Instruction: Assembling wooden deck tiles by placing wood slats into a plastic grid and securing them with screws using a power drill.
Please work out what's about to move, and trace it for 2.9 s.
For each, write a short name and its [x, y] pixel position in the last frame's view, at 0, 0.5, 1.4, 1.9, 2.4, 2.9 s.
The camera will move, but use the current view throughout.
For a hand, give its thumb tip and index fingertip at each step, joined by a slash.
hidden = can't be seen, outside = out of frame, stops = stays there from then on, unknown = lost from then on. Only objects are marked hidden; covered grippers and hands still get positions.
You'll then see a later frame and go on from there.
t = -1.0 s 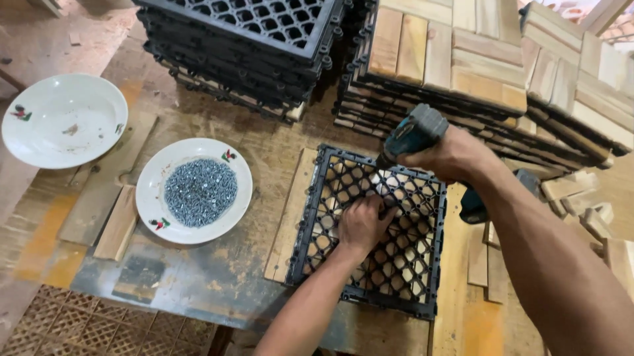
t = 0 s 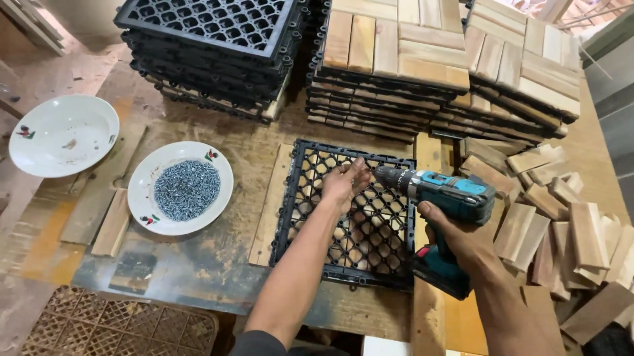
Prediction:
teal cordless power drill: [451, 201] [446, 194] [427, 144] [398, 123] [409, 152] [478, 218]
left hand: [359, 158]/[354, 167] [356, 157]/[359, 165] [358, 178]/[353, 177] [364, 183]/[365, 182] [353, 180]/[354, 176] [383, 169]/[384, 178]
right hand: [414, 201]/[423, 240] [409, 195]/[420, 232] [404, 156]/[416, 170] [380, 145]/[402, 153] [384, 166]/[407, 161] [444, 220]/[455, 232]

